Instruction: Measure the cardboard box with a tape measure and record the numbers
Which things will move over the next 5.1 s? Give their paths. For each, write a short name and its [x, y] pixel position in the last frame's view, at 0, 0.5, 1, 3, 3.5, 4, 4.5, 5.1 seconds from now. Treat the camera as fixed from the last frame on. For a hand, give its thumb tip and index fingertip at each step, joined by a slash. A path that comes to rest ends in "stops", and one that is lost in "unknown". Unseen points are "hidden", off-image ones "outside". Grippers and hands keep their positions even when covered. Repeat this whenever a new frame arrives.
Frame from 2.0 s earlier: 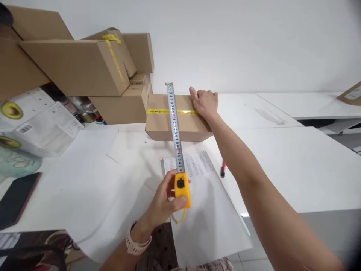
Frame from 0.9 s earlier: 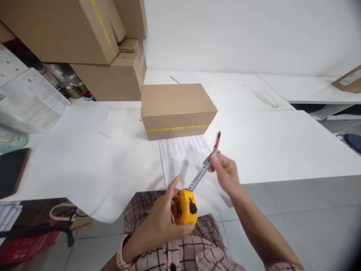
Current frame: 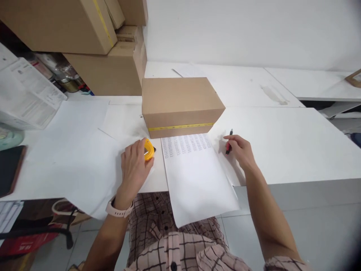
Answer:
red and black pen: [230, 142] [226, 160] [194, 156] [206, 160] [233, 165] [229, 164] stops
left hand: [151, 156]/[146, 140] [192, 194]/[183, 169] [194, 190]/[185, 167] [178, 184]/[174, 171] [190, 191]/[184, 170] [185, 188]/[182, 170] [184, 188]/[182, 170] [188, 187]/[185, 168]
right hand: [230, 142]/[224, 140] [217, 154]/[218, 160] [176, 148]/[179, 152] [191, 147]/[190, 146] [223, 156]/[226, 153] [223, 161]/[226, 161] [222, 161]/[226, 161] [223, 159]/[227, 158]

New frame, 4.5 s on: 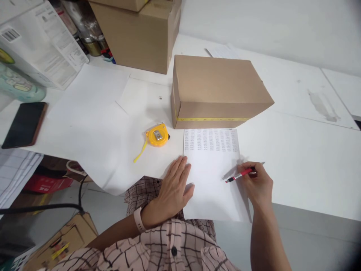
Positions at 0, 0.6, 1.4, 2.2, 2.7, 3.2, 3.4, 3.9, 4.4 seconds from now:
red and black pen: [244, 173] [245, 171] [271, 170] [212, 148] stops
left hand: [191, 183]/[194, 165] [195, 182]/[198, 163] [202, 179]/[202, 159] [199, 175]/[199, 159] stops
right hand: [238, 166]/[242, 167] [240, 164]/[244, 164] [258, 145]/[232, 143] [193, 143]/[199, 149] [193, 143]/[199, 150] [194, 143]/[200, 149] stops

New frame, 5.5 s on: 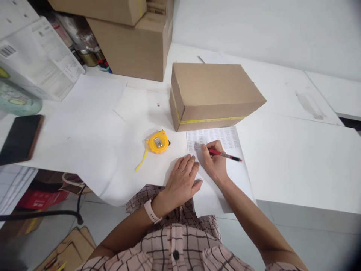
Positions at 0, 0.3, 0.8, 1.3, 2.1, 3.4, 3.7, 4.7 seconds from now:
yellow tape measure: [159, 142] [162, 141] [192, 155] [180, 87] [156, 81] [249, 158] [249, 145] [174, 75]
cardboard box with yellow tape stripe: [213, 96] [213, 96] [213, 96] [213, 96] [213, 96] [213, 96] [213, 96] [215, 89]
red and black pen: [222, 154] [227, 162] [238, 172] stops
left hand: [201, 180]/[200, 166] [171, 156]/[169, 143] [203, 163]/[197, 140] [195, 72]/[187, 68] [161, 57]/[159, 68] [291, 154]/[251, 142] [292, 129]/[253, 129] [194, 50]/[175, 53]
right hand: [203, 146]/[206, 150] [229, 159]/[220, 151] [240, 154]/[220, 149] [299, 63]/[301, 76] [242, 76]/[237, 88] [205, 57]/[214, 60] [249, 20]/[235, 43] [253, 41]/[247, 60]

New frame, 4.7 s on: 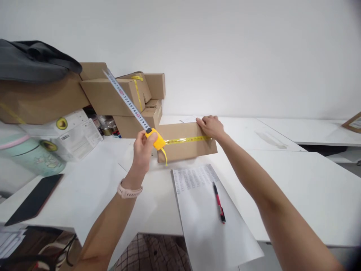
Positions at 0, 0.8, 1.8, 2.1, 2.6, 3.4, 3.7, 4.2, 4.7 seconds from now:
yellow tape measure: [156, 140] [183, 188] [185, 208] [187, 225] [192, 235] [188, 223] stops
cardboard box with yellow tape stripe: [186, 142] [181, 136] [180, 137] [182, 150] [186, 152] stops
red and black pen: [219, 202] [219, 202] [219, 202] [219, 202] [219, 202] [219, 202] [218, 208] [199, 179] [202, 188]
left hand: [158, 134]/[154, 133] [186, 185]/[187, 181] [191, 216]/[189, 195] [194, 240]/[191, 212] [200, 259]/[197, 221] [194, 237]/[188, 202] [194, 232]/[193, 203] [194, 236]/[193, 206] [190, 239]/[192, 209]
right hand: [197, 119]/[200, 125] [191, 113]/[193, 124] [191, 113]/[194, 123] [197, 127]/[198, 133] [234, 130]/[214, 135] [211, 187]/[217, 190] [212, 187]/[208, 186] [186, 183]/[187, 192] [186, 187]/[192, 193]

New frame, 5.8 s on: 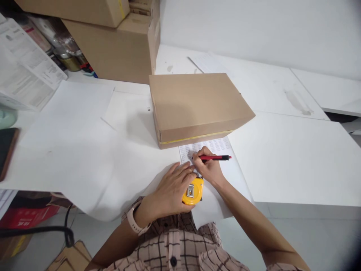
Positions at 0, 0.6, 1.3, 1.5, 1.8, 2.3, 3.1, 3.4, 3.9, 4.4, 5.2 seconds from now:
yellow tape measure: [192, 191] [193, 191] [192, 191] [193, 191] [192, 191] [192, 190] [194, 198] [184, 176] [122, 99] [133, 97] [245, 215]
red and black pen: [212, 158] [213, 157] [213, 156] [215, 156] [213, 156] [214, 156] [224, 169] stops
left hand: [194, 203]/[200, 179] [194, 202]/[200, 179] [194, 203]/[200, 179] [194, 202]/[200, 179] [194, 203]/[200, 179] [194, 203]/[199, 179] [198, 219]/[203, 185] [187, 193]/[186, 153] [115, 78]/[121, 91] [129, 80]/[129, 93] [273, 245]/[238, 195]
right hand: [194, 155]/[200, 161] [195, 154]/[201, 160] [195, 154]/[202, 160] [196, 154]/[203, 160] [196, 154]/[202, 160] [197, 153]/[203, 159] [213, 186]/[206, 186] [268, 146]/[253, 156] [243, 77]/[243, 94] [230, 84]/[229, 99] [218, 45]/[208, 71]

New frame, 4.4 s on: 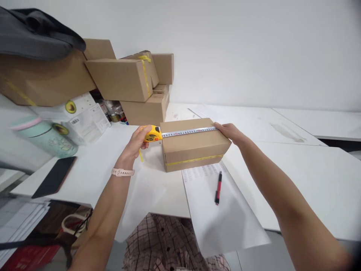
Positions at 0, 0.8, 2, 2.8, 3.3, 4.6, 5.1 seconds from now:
yellow tape measure: [153, 134] [224, 206] [187, 192] [182, 155] [204, 189] [201, 212] [206, 226]
cardboard box with yellow tape stripe: [194, 144] [194, 144] [194, 144] [192, 127] [190, 127] [190, 141] [192, 144]
left hand: [153, 126]/[151, 132] [236, 217]/[223, 197] [197, 197]/[186, 173] [188, 160]/[183, 145] [211, 194]/[206, 181] [207, 231]/[202, 200] [215, 257]/[214, 212]
right hand: [213, 124]/[215, 133] [194, 110]/[194, 119] [228, 102]/[217, 114] [208, 104]/[206, 114] [206, 96]/[202, 111] [209, 117]/[206, 121] [291, 118]/[254, 120]

